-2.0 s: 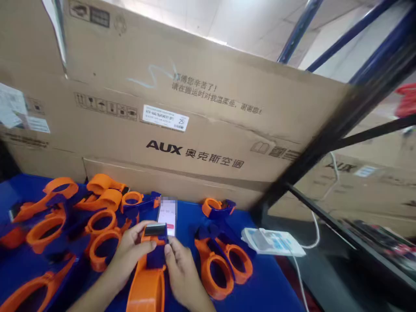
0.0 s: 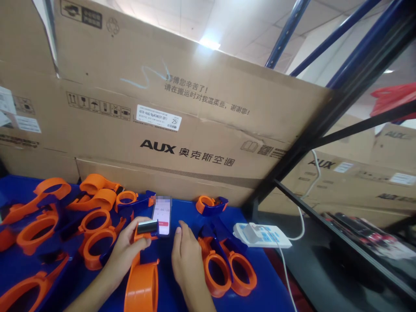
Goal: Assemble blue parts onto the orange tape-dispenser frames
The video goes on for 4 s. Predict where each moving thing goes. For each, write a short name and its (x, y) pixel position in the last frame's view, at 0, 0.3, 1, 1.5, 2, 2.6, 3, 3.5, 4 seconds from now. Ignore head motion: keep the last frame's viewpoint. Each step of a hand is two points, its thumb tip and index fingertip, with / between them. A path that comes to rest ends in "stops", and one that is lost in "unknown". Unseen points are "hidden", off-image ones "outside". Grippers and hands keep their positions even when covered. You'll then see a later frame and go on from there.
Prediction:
small blue side cap: (158, 227) (160, 227) (166, 234) (165, 235) (162, 232) (156, 230) (157, 231) (158, 233) (163, 238)
black roller: (147, 228) (149, 229) (154, 235) (154, 234) (152, 232) hidden hidden hidden (152, 237)
metal cutter blade: (148, 222) (150, 223) (155, 228) (154, 227) (152, 225) hidden hidden hidden (152, 229)
left hand: (151, 236)/(152, 221) (152, 238)/(154, 222) (159, 238)/(163, 227) (158, 232)/(162, 226) (154, 227)/(157, 222) (153, 228)/(152, 233) (153, 227)/(151, 234) (154, 228)/(157, 232) (156, 234)/(159, 235)
right hand: (180, 228)/(179, 218) (180, 227)/(178, 217) (164, 245)/(162, 224) (164, 245)/(163, 222) (160, 244)/(161, 220) (159, 248)/(160, 223) (160, 248)/(161, 223) (161, 245)/(160, 224) (164, 247)/(163, 223)

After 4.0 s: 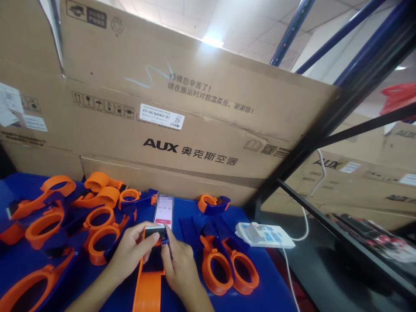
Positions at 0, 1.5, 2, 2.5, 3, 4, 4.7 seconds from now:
orange tape-dispenser frame: (149, 276) (145, 275) (147, 274) (142, 272) (128, 270) (137, 277) (130, 265)
small blue side cap: (166, 236) hidden (177, 211) stops
black roller: (155, 234) (151, 228) (154, 229) (163, 230) (154, 244) hidden (151, 237)
metal cutter blade: (155, 227) (152, 222) (154, 223) (152, 221) (142, 215) (158, 231) (182, 220)
left hand: (159, 231)/(161, 232) (156, 226)/(159, 223) (158, 229)/(161, 224) (154, 223)/(155, 221) (141, 216)/(147, 214) (159, 233)/(156, 219) (141, 215)/(142, 208)
right hand: (167, 245)/(165, 221) (183, 217)/(187, 201) (179, 217)/(174, 211) (171, 228)/(172, 226) (158, 253)/(156, 245) (165, 232)/(166, 235) (190, 224)/(190, 228)

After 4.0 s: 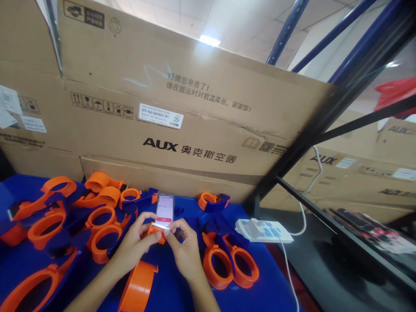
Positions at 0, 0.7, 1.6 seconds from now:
orange tape-dispenser frame: (140, 274) (133, 262) (144, 259)
metal cutter blade: (160, 229) (183, 218) hidden
left hand: (160, 231)/(158, 217) (143, 213)/(143, 206) (143, 211)/(147, 210)
right hand: (166, 229)/(168, 233) (191, 221)/(191, 225) (163, 276)/(163, 249)

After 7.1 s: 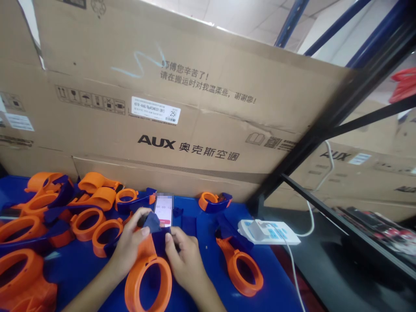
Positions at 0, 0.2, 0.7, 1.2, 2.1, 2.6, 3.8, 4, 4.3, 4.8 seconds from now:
orange tape-dispenser frame: (148, 273) (146, 268) (144, 271) (146, 272) (157, 270) (159, 269) (160, 270) (158, 270) stops
flat blue plastic guard: (162, 243) (166, 239) (193, 223) (192, 224) (204, 228) stops
small blue side cap: (152, 222) (142, 215) (144, 217) (148, 220) (169, 225) (173, 230) (165, 225) stops
left hand: (151, 226)/(153, 216) (140, 217)/(146, 212) (143, 218)/(148, 212) (146, 220)/(149, 213) (163, 227)/(163, 214) (167, 230)/(167, 222) (160, 224)/(162, 219) (159, 226)/(161, 222) (161, 227)/(163, 225) (162, 226)/(164, 224)
right hand: (168, 234)/(162, 239) (176, 226)/(171, 223) (199, 218)/(199, 204) (186, 230)/(187, 217) (170, 235)/(169, 218) (172, 238)/(169, 217) (172, 238)/(166, 222) (167, 240)/(166, 222) (163, 242)/(166, 223) (168, 241)/(166, 223)

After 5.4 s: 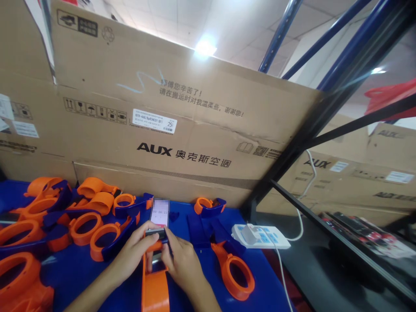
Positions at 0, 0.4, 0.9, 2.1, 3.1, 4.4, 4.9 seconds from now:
orange tape-dispenser frame: (155, 277) (134, 280) (148, 281) (134, 272) (145, 279) (130, 265) (132, 266)
small blue side cap: (164, 237) (181, 228) (180, 227) (174, 228) stops
black roller: (155, 234) (153, 233) (156, 239) (162, 248) hidden hidden (155, 246)
metal cutter blade: (155, 229) (151, 226) (157, 232) (141, 217) (159, 232) (157, 256) (155, 258)
left hand: (160, 231)/(163, 235) (152, 225)/(156, 230) (161, 233)/(163, 229) (141, 214)/(147, 214) (158, 228)/(162, 227) (130, 211)/(136, 211) (134, 213)/(138, 213)
right hand: (166, 245)/(162, 226) (185, 227)/(178, 228) (179, 227)/(178, 218) (167, 254)/(165, 248) (167, 236)/(164, 236) (167, 253)/(163, 257) (163, 262)/(161, 265)

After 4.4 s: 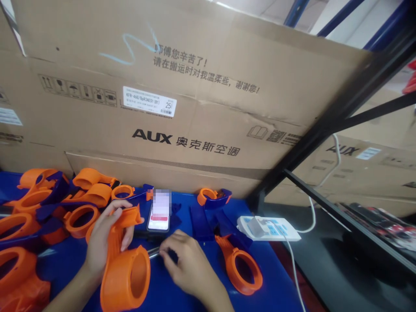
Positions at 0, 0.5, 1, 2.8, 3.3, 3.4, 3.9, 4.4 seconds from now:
orange tape-dispenser frame: (125, 264) (127, 266) (145, 277) hidden hidden hidden (26, 294) (26, 294)
orange and blue tape dispenser: (240, 262) (240, 262) (240, 262) (236, 266) (231, 273) (234, 274) (163, 251) (154, 259)
left hand: (124, 206)/(131, 206) (129, 208)/(134, 207) (156, 225)/(161, 224) unknown
right hand: (168, 249)/(163, 253) (164, 257)/(161, 260) (161, 247)/(158, 231) (230, 231)/(228, 223) (235, 243)/(230, 226) (239, 244)/(233, 228) (170, 216)/(173, 197) (167, 226)/(169, 209)

